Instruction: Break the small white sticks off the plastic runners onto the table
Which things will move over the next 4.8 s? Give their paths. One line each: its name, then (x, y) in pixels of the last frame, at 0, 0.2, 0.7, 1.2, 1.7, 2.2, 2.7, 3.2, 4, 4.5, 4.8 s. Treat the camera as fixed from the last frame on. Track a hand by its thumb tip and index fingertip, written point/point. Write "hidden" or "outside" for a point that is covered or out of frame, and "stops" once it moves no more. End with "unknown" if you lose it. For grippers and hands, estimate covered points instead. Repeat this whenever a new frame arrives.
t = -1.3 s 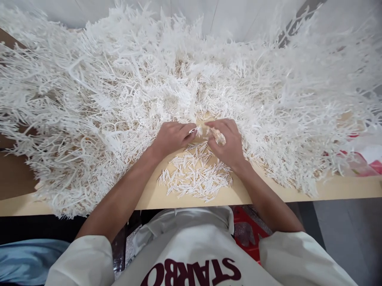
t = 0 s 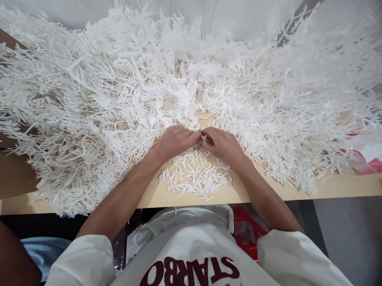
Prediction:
white plastic runner sprig: (201, 137) (201, 137) (203, 141) (194, 127) (199, 132) (199, 134) (195, 126) (197, 132) (192, 126) (193, 129) (193, 129)
left hand: (195, 136)/(196, 135) (195, 136)/(194, 136) (196, 139)/(195, 142) (193, 124)/(193, 122) (197, 134)/(196, 130) (198, 133)/(193, 135) (194, 126)/(191, 127) (197, 130)/(191, 132) (187, 121)/(199, 111) (186, 123)/(194, 108) (185, 124)/(191, 116)
right hand: (204, 140)/(203, 137) (204, 139)/(204, 140) (204, 144)/(208, 147) (204, 133)/(204, 134) (204, 132)/(201, 128) (204, 140)/(205, 146) (207, 129)/(208, 120) (199, 139)/(201, 145) (209, 129)/(209, 118) (203, 132)/(201, 131) (204, 132)/(207, 133)

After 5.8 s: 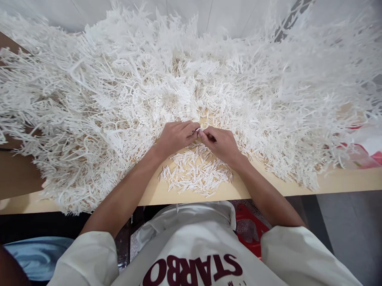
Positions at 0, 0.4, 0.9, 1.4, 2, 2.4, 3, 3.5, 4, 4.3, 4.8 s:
white plastic runner sprig: (198, 130) (192, 124) (200, 130) (192, 127) (199, 127) (199, 128) (199, 111) (201, 105) (196, 102) (201, 108) (204, 106)
left hand: (197, 131)/(197, 129) (190, 119)/(189, 120) (196, 131)/(196, 130) (190, 122)/(188, 126) (194, 128)/(196, 124) (199, 125)/(195, 127) (198, 101)/(194, 102) (197, 102)/(197, 102) (190, 97)/(191, 96) (207, 109)/(202, 104) (201, 106)/(201, 107)
right hand: (201, 132)/(206, 140) (191, 153)/(196, 157) (200, 135)/(203, 139) (200, 152)/(203, 158) (198, 132)/(200, 130) (201, 133)/(205, 137) (201, 115)/(203, 120) (207, 101)/(204, 96) (202, 105)/(204, 104) (209, 101)/(208, 102) (206, 102)/(207, 105)

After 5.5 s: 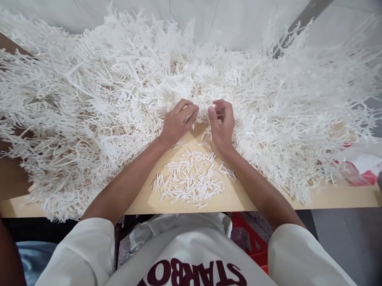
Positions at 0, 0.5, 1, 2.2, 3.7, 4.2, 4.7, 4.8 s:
left hand: (198, 111)/(199, 110) (198, 114)/(199, 115) (198, 110)/(198, 111) (199, 115)/(199, 115) (198, 113)/(198, 114) (194, 108)/(191, 114) (197, 111)/(196, 110) (197, 112)/(196, 112)
right hand: (210, 110)/(211, 107) (201, 117)/(202, 125) (205, 112)/(211, 123) (202, 117)/(202, 124) (203, 112)/(202, 119) (199, 125)/(200, 131) (204, 110)/(207, 116) (202, 110)/(203, 115)

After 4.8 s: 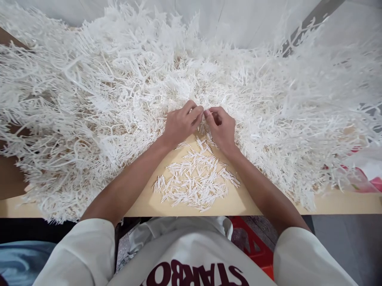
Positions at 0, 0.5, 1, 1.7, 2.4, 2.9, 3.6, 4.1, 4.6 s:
white plastic runner sprig: (204, 116) (200, 119) (199, 119) (199, 118) (196, 107) (209, 110) (205, 107) (203, 110) (203, 110)
left hand: (201, 113)/(200, 112) (199, 110)/(196, 115) (197, 107)/(195, 111) (200, 112)/(199, 113) (177, 100)/(184, 90) (204, 110)/(199, 103) (202, 111)/(201, 108) (198, 108)/(201, 107) (201, 113)/(202, 108)
right hand: (207, 111)/(207, 116) (201, 123)/(203, 129) (201, 123)/(205, 134) (186, 142)/(195, 149) (203, 109)/(204, 113) (215, 99)/(211, 107) (208, 108)/(204, 99) (209, 106)/(206, 108) (210, 109)/(206, 106)

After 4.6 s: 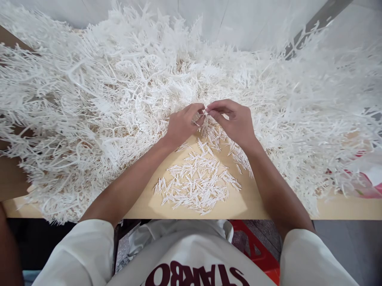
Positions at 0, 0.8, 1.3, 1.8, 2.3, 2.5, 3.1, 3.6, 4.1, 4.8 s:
white plastic runner sprig: (205, 112) (208, 119) (210, 123) (200, 121) (208, 117) (210, 117) (204, 123) (210, 118) (206, 123) (207, 122)
left hand: (203, 115)/(204, 111) (202, 120)/(202, 121) (203, 123)/(204, 125) (199, 116)/(202, 116) (203, 118)/(204, 117) (202, 120)/(203, 120) (202, 117)/(201, 119) (201, 119)/(204, 121) (201, 120)/(202, 121) (206, 122)/(204, 124)
right hand: (212, 112)/(208, 108) (213, 122)/(213, 126) (214, 123)/(216, 129) (215, 135)/(224, 144) (211, 118)/(208, 116) (213, 120)/(210, 118) (208, 137)/(208, 140) (213, 121)/(210, 121) (215, 132)/(215, 136) (213, 125)/(213, 132)

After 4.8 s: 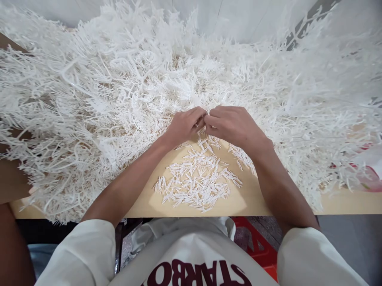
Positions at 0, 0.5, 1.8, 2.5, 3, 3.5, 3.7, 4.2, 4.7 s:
white plastic runner sprig: (205, 118) (201, 119) (203, 115) (203, 116) (205, 116) (201, 120) (191, 109) (201, 112) (195, 116)
left hand: (205, 119)/(202, 121) (205, 113)/(200, 121) (204, 111)/(199, 118) (204, 113)/(201, 117) (209, 118)/(205, 119) (205, 114)/(199, 120) (198, 105)/(195, 113) (201, 108)/(199, 112) (197, 105)/(192, 114)
right hand: (212, 122)/(212, 129) (211, 123)/(215, 136) (207, 119)/(209, 119) (210, 120)/(216, 126) (212, 121)/(216, 126) (209, 122)/(213, 133) (206, 129)/(210, 140) (205, 117)/(207, 123) (202, 130)/(210, 139)

